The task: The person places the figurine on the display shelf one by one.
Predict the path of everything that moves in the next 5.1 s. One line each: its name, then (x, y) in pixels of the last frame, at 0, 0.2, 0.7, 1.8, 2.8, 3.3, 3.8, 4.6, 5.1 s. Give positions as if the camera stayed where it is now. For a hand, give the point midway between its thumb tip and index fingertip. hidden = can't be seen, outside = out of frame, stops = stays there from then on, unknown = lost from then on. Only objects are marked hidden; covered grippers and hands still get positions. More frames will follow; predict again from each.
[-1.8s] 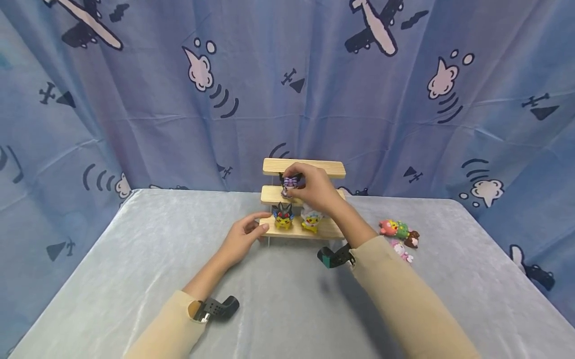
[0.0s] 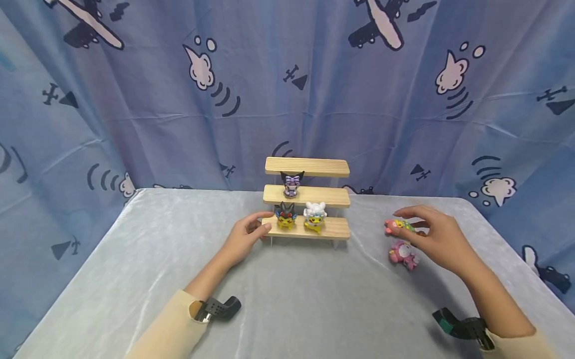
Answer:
pink hooded figurine: (403, 255) (403, 255) (403, 255) (403, 255) (400, 252) (396, 245) stops
right hand: (401, 223) (406, 228) (408, 237) (402, 247) (400, 243) stops

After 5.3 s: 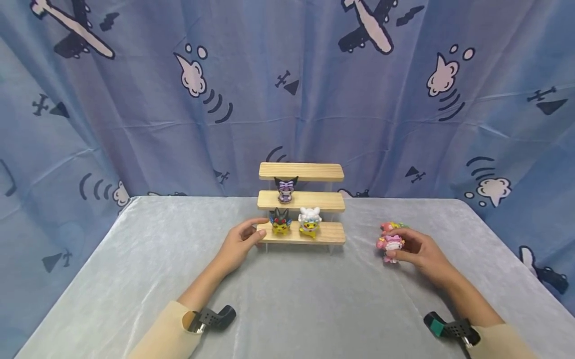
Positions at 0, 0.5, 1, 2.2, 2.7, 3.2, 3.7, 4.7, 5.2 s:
pink hooded figurine: (391, 246) (386, 224) (360, 199) (326, 178) (322, 185) (316, 190) stops
right hand: (394, 243) (390, 221) (365, 198) (328, 177) (325, 184) (321, 188) (319, 192) (321, 189) (330, 180)

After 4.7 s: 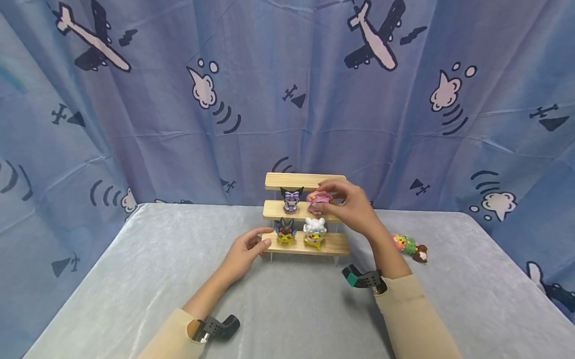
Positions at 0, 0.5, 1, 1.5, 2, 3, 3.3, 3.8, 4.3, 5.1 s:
pink, yellow and green figurine: (403, 243) (403, 243) (403, 243) (403, 243) (403, 243) (403, 243) (402, 241) (403, 241) (396, 234) (391, 231)
right hand: (326, 198) (335, 189) (365, 194) (392, 208) (396, 219) (398, 233) (398, 236) (395, 239) (394, 229) (388, 229)

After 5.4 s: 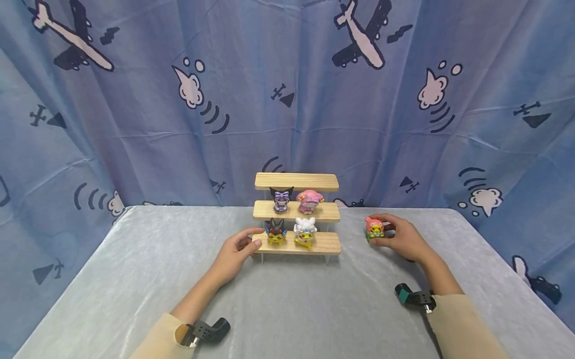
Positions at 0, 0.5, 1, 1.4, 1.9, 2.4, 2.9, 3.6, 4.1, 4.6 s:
pink, yellow and green figurine: (375, 229) (374, 228) (371, 218) (369, 201) (353, 176) (339, 167) (326, 168) (324, 169) (309, 168) (290, 167)
right hand: (378, 229) (378, 227) (375, 216) (372, 200) (357, 174) (344, 168) (331, 169) (329, 169) (315, 167) (297, 166)

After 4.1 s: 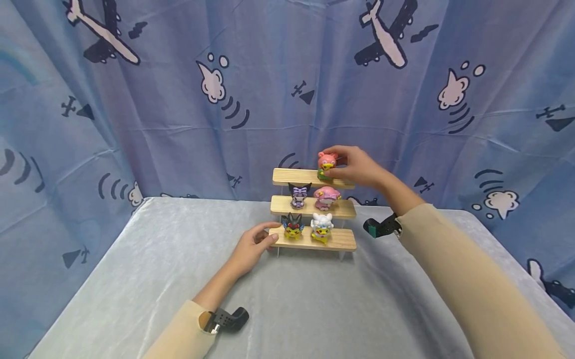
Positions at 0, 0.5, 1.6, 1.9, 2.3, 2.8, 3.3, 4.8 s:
pink, yellow and green figurine: (327, 166) (308, 164) (302, 163) stops
small brown figurine: (427, 252) (427, 252) (427, 252) (427, 252) (427, 252) (427, 252) (427, 252) (418, 243)
right hand: (332, 165) (314, 163) (343, 158) (370, 178) (399, 200) (421, 216) (429, 228) (420, 244)

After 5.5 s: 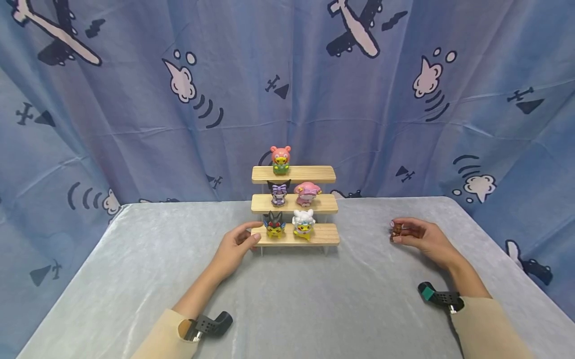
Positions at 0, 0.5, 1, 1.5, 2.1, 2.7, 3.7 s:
small brown figurine: (396, 230) (395, 230) (387, 220) (386, 199) (353, 166) (325, 160) (310, 162)
right hand: (402, 230) (401, 228) (391, 219) (389, 198) (358, 167) (331, 161) (316, 164)

